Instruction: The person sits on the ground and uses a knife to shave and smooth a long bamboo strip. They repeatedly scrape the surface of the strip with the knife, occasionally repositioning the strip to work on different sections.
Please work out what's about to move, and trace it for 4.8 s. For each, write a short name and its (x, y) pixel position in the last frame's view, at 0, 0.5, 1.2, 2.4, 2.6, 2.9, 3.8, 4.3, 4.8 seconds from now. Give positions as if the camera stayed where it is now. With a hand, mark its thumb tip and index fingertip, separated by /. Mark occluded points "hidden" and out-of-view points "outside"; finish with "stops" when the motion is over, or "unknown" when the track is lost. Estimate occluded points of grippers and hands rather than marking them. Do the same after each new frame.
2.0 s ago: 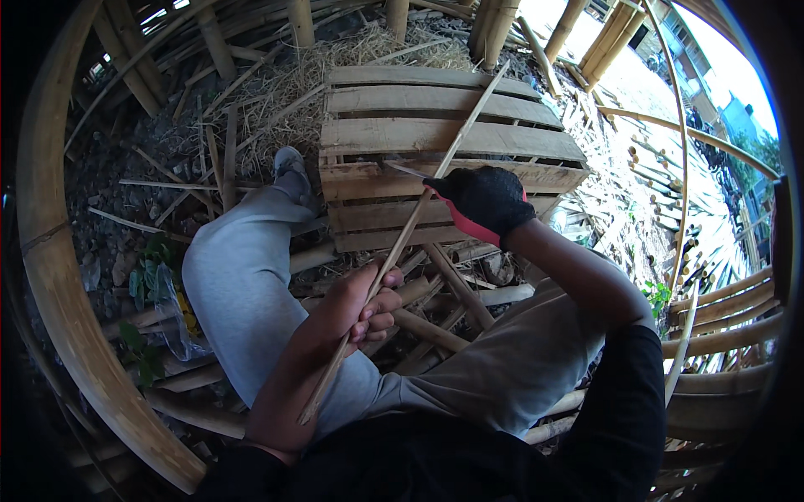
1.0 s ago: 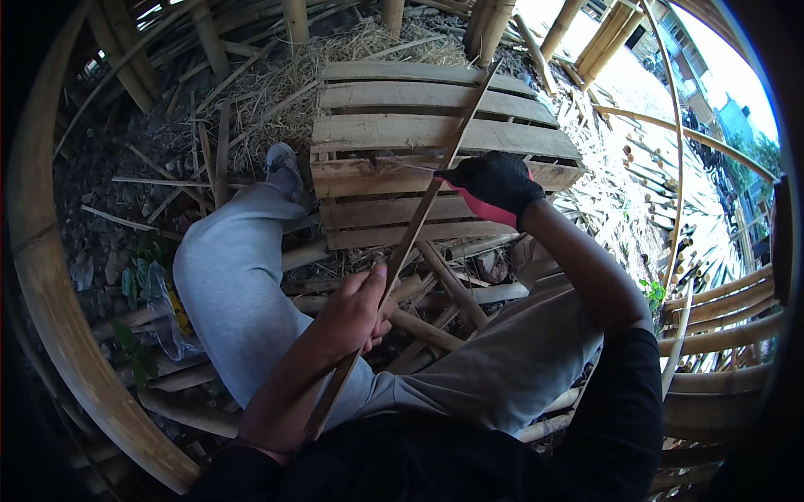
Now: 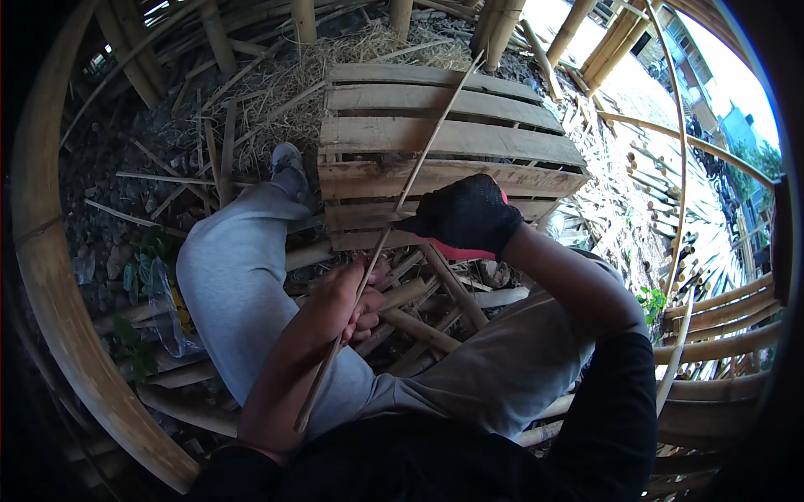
long flat bamboo strip: (393, 220) (398, 217) (394, 203) (396, 197) (397, 195) (399, 196) (413, 203) (456, 185) (438, 167)
knife with pink handle: (392, 222) (430, 144) (395, 176) (383, 183) (368, 208) (399, 166) (421, 167) (471, 136) (460, 117)
left hand: (366, 255)/(373, 283) (368, 253)/(374, 283) (359, 262)/(359, 275) (359, 260)/(360, 273) (361, 261)/(359, 279) (359, 264)/(357, 275) (381, 261)/(388, 283) (420, 296)/(434, 307) (377, 268)/(390, 284)
right hand: (416, 219)/(427, 212) (442, 172)/(438, 169) (417, 196)/(412, 195) (406, 198)/(408, 191) (402, 205)/(398, 198) (416, 185)/(412, 183) (411, 182)/(408, 205) (457, 142)/(448, 161) (457, 140)/(457, 146)

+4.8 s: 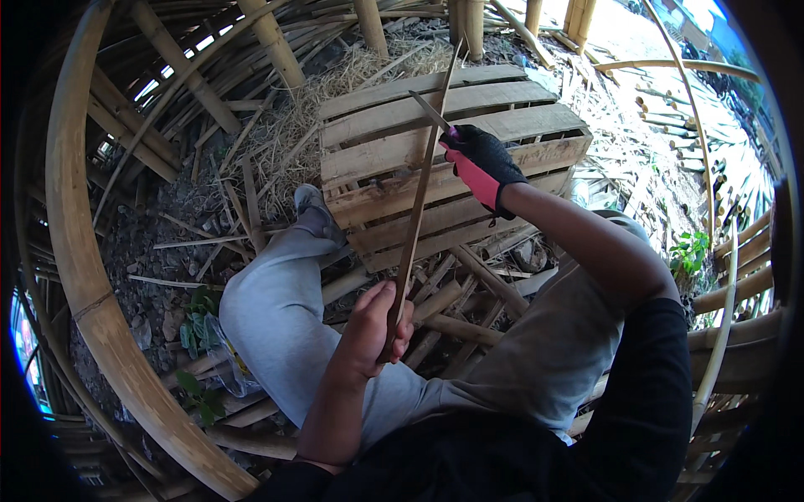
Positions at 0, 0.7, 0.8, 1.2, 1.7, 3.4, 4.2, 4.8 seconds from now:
long flat bamboo strip: (425, 176) (439, 182) (439, 181) (436, 184) (434, 186) (423, 181) (421, 183) (414, 191)
knife with pink handle: (440, 120) (440, 143) (436, 145) (444, 137) (431, 151) (400, 181) (398, 184) (400, 168)
left hand: (393, 282)/(408, 294) (389, 282)/(397, 297) (391, 281)/(398, 294) (388, 282)/(394, 296) (386, 283)/(393, 296) (379, 282)/(385, 290) (371, 283)/(376, 291) (376, 277)/(382, 284)
right hand: (442, 143)/(446, 149) (453, 159)/(466, 177) (446, 155)/(465, 178) (449, 147)/(469, 173) (432, 164)/(460, 193) (413, 184)/(433, 202) (406, 188)/(431, 211) (407, 188)/(428, 206)

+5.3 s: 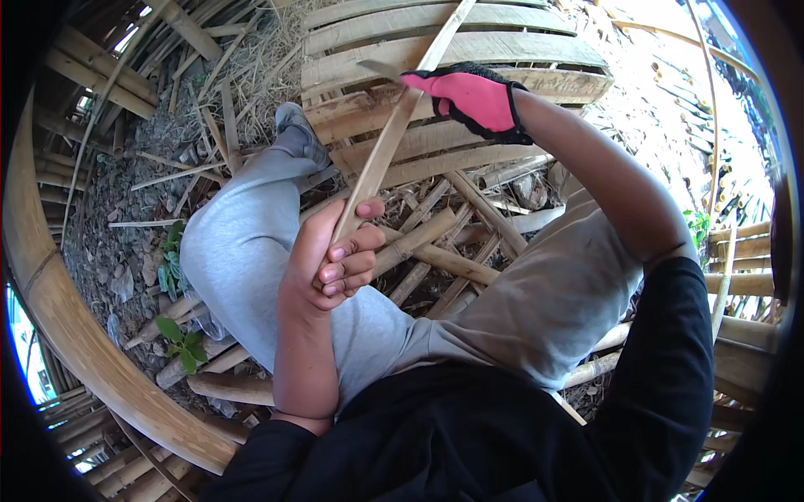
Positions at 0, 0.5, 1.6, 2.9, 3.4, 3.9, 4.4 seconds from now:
long flat bamboo strip: (411, 93) (418, 88) (425, 89) (427, 91) (422, 96) (433, 80) (423, 81)
knife with pink handle: (393, 74) (426, 55) (378, 113) (414, 53) (402, 67) (438, 53) (391, 98)
left hand: (360, 199)/(367, 210) (357, 200)/(363, 209) (358, 203)/(365, 211) (357, 202)/(365, 209) (354, 196)/(366, 215) (352, 196)/(354, 212) (346, 196)/(348, 212)
right hand: (411, 91)/(434, 122) (419, 90)/(435, 123) (404, 92)/(432, 135) (435, 69)/(442, 113) (415, 89)/(422, 87) (456, 65)/(452, 86) (407, 77)/(428, 120)

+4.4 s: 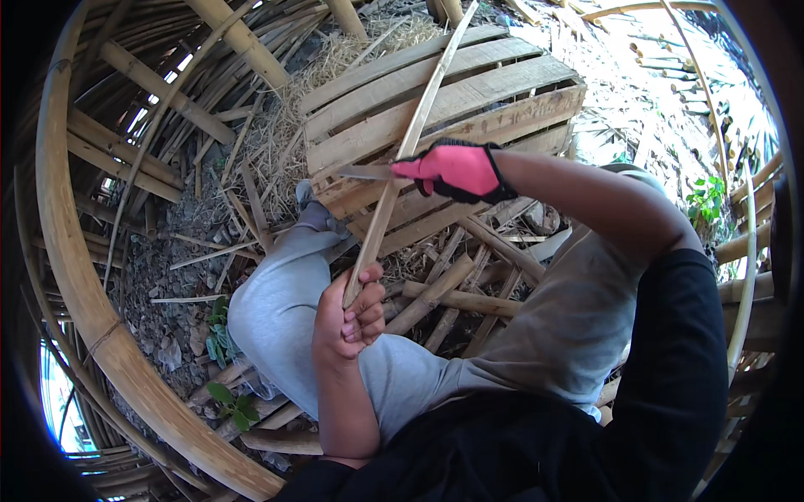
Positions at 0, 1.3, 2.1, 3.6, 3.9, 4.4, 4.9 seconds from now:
knife with pink handle: (382, 172) (389, 179) (381, 184) (369, 208) (374, 195) (374, 207) (378, 210)
left hand: (362, 263)/(364, 277) (362, 264)/(366, 276) (359, 264)/(365, 275) (368, 260)/(382, 262) (373, 226)/(391, 227) (394, 165)/(406, 177) (397, 155)/(412, 163)
right hand: (391, 151)/(419, 183) (413, 159)/(436, 182) (405, 173)/(424, 199) (421, 220)/(411, 233) (426, 212)/(416, 218) (438, 220)/(425, 229) (434, 228)/(436, 240)

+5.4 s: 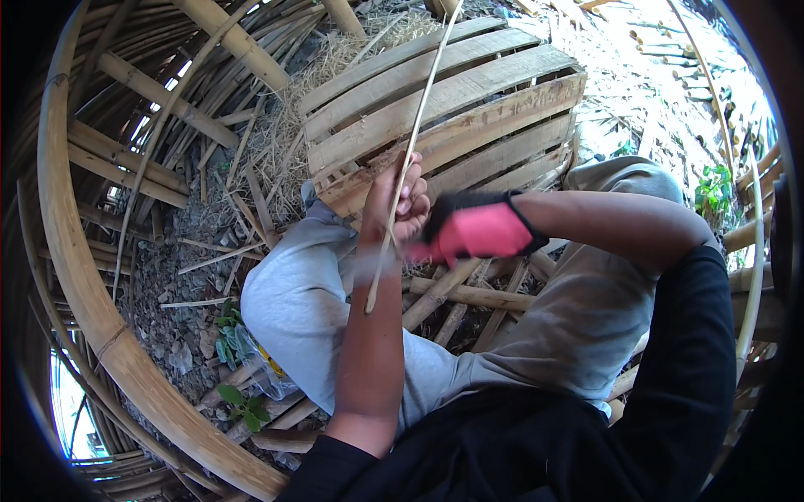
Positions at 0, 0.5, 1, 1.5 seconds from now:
long flat bamboo strip: (410, 153) (377, 147) (367, 157) (383, 134)
knife with pink handle: (387, 260) (393, 271) (400, 56) (361, 93)
left hand: (409, 148)/(419, 153) (367, 151)/(387, 147) (358, 174)/(384, 165) (338, 182)/(384, 175)
right hand: (444, 260)/(439, 265) (465, 254)/(444, 259) (423, 93)/(420, 100) (391, 108)/(392, 106)

